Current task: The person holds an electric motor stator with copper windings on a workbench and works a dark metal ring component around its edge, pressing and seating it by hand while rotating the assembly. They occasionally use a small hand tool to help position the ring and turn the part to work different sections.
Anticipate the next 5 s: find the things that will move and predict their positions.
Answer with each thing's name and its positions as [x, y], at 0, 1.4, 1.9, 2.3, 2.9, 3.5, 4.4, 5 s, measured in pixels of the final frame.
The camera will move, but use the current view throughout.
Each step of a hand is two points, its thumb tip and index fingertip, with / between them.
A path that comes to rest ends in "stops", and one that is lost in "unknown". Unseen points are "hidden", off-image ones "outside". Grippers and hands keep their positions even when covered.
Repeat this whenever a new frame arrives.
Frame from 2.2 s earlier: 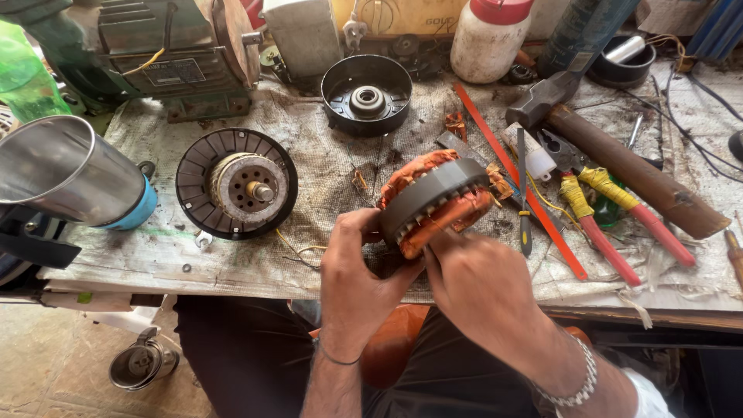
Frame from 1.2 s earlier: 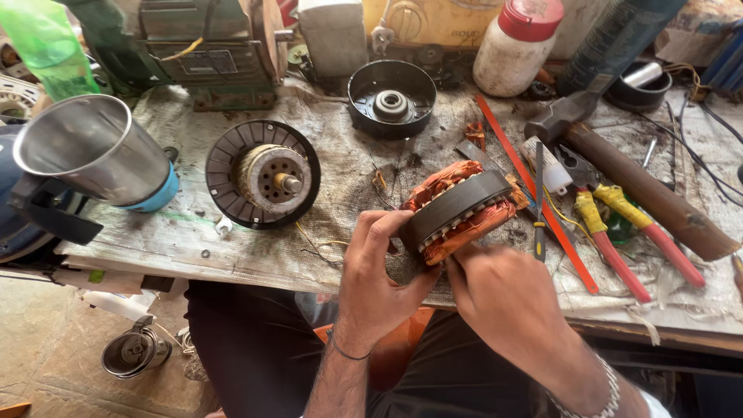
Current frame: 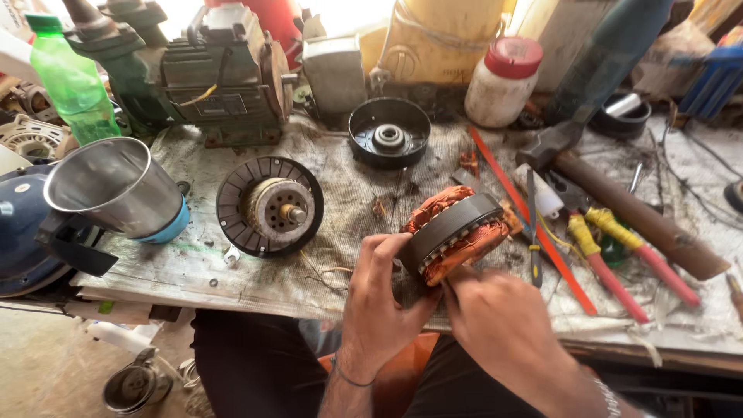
left hand: [435, 289]/[407, 231] [436, 289]/[410, 235] [433, 287]/[405, 232] [428, 286]/[403, 234] [425, 283]/[401, 236] [432, 288]/[401, 240] [426, 290]/[403, 241] [426, 286]/[394, 241]
right hand: [451, 292]/[463, 292] [449, 286]/[460, 282] [454, 296]/[465, 293] [453, 293]/[479, 302] [455, 275]/[462, 277] [459, 279]/[457, 278] [451, 301]/[459, 296] [490, 305]/[474, 278]

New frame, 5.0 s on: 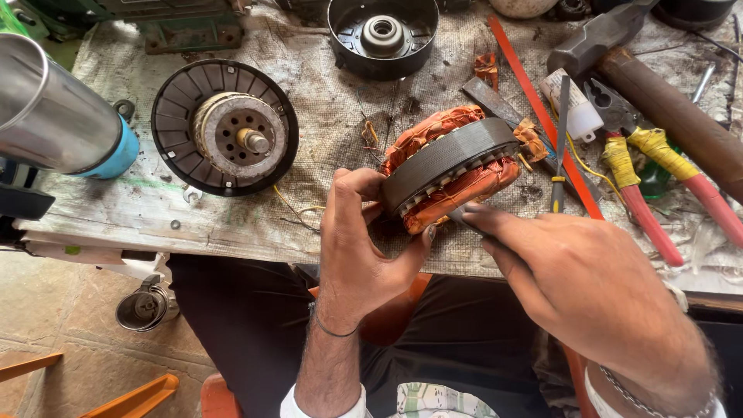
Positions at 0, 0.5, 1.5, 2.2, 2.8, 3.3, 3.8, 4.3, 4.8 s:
motor stator with copper windings: [449, 166] [451, 162] [451, 161] [456, 164] [473, 155] [459, 158] [449, 155] stops
folded dark sandpaper piece: [467, 219] [480, 210] [446, 224] hidden hidden [596, 219] [606, 190] [581, 196] [526, 220]
left hand: [423, 228]/[384, 176] [427, 226]/[383, 172] [431, 225]/[386, 174] [425, 225]/[390, 175] [451, 231]/[409, 157] [428, 222]/[394, 150] [422, 215]/[384, 150] stops
right hand: [498, 249]/[482, 217] [493, 213]/[471, 194] [464, 242]/[456, 221] [451, 235]/[451, 225] [468, 220]/[475, 227] [629, 214]/[563, 211] [673, 167]/[593, 146] [608, 228]/[562, 174] [511, 238]/[501, 212]

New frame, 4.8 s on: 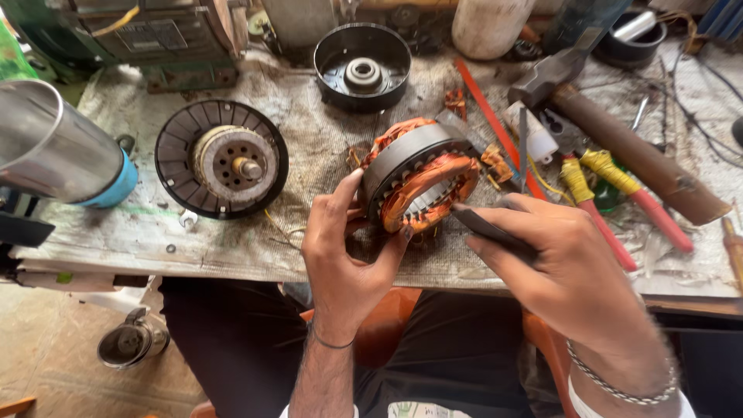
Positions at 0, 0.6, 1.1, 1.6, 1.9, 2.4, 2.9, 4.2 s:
folded dark sandpaper piece: [493, 232] [440, 234] [439, 230] [439, 232] [440, 225] [436, 232] [433, 234] [447, 235]
left hand: [399, 230]/[361, 170] [404, 238]/[370, 182] [412, 241]/[373, 186] [410, 239]/[373, 184] [411, 242]/[376, 187] [406, 240]/[374, 185] [403, 239]/[375, 182] [413, 245]/[379, 183]
right hand: [481, 249]/[471, 226] [433, 243]/[426, 221] [428, 247]/[417, 235] [431, 239]/[421, 233] [422, 239]/[404, 228] [428, 231]/[427, 223] [425, 238]/[423, 235] [424, 240]/[419, 238]

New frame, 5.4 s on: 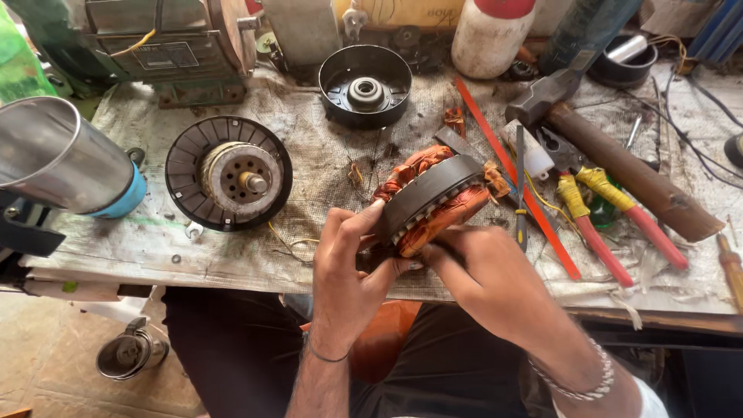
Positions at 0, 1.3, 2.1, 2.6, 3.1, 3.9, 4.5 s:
left hand: [412, 257]/[382, 203] [421, 255]/[381, 192] [417, 269]/[384, 205] [416, 264]/[386, 202] [418, 267]/[387, 198] [426, 261]/[396, 186] [409, 264]/[386, 200]
right hand: [421, 251]/[410, 245] [430, 244]/[440, 249] [431, 251]/[430, 247] [426, 258]/[418, 250] [441, 246]/[433, 246] [436, 249]/[412, 241] [428, 258]/[417, 250]

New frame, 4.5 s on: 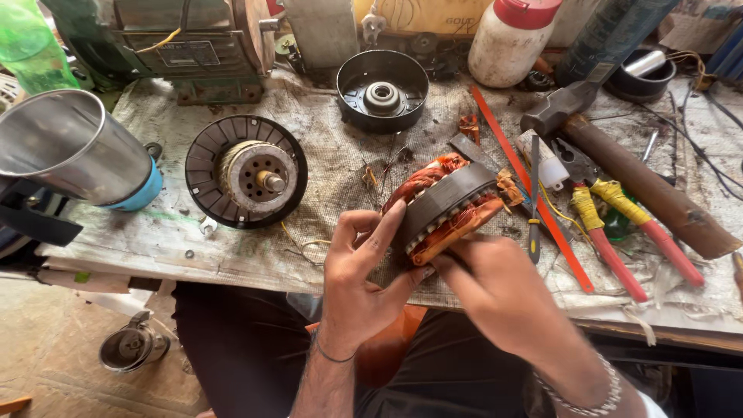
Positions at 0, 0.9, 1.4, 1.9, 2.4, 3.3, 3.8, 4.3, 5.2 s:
folded dark sandpaper piece: hidden [456, 262] [451, 266] [455, 269] [457, 266] [451, 263] [463, 247] [459, 248] hidden
left hand: [422, 269]/[402, 204] [425, 271]/[407, 197] [425, 271]/[409, 198] [423, 271]/[411, 196] [429, 267]/[410, 195] [417, 262]/[395, 192] [422, 260]/[390, 189] [422, 260]/[397, 191] [424, 260]/[411, 191]
right hand: [441, 263]/[430, 255] [446, 257]/[457, 255] [440, 264]/[444, 247] [442, 265]/[445, 254] [440, 264]/[440, 254] [436, 268]/[428, 252] [459, 251]/[461, 240] [442, 253]/[449, 247] [443, 256]/[457, 248]

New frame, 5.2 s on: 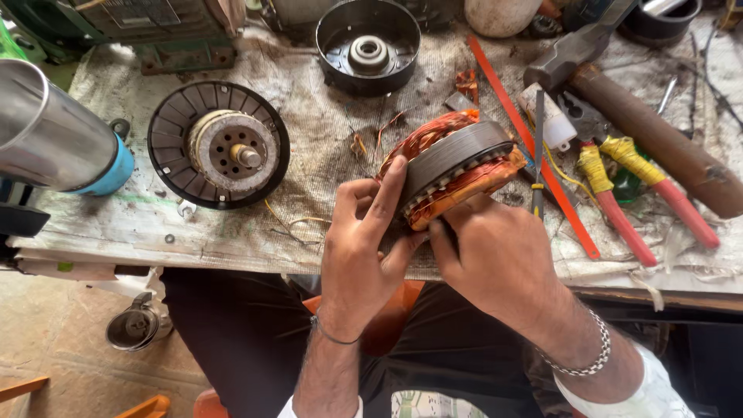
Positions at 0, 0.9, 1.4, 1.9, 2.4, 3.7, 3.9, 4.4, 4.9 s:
motor stator with copper windings: [453, 170] [444, 168] [441, 165] [445, 160] stops
folded dark sandpaper piece: hidden [546, 210] [522, 178] [540, 161] [527, 230] [659, 177] [626, 247] [563, 162] [557, 210]
left hand: [419, 234]/[403, 160] [440, 237]/[387, 185] [516, 283]/[490, 245] [423, 227]/[339, 126] [418, 172]/[407, 99] [400, 207]/[388, 126] [406, 212]/[391, 131] [411, 216]/[394, 137] [412, 214]/[392, 136]
right hand: [440, 228]/[454, 219] [531, 230]/[532, 185] [472, 211]/[528, 162] [511, 176]/[529, 143] [498, 213]/[533, 187] [629, 159]/[651, 159] [529, 220]/[595, 207] [505, 147]/[556, 136] [486, 197]/[557, 184]

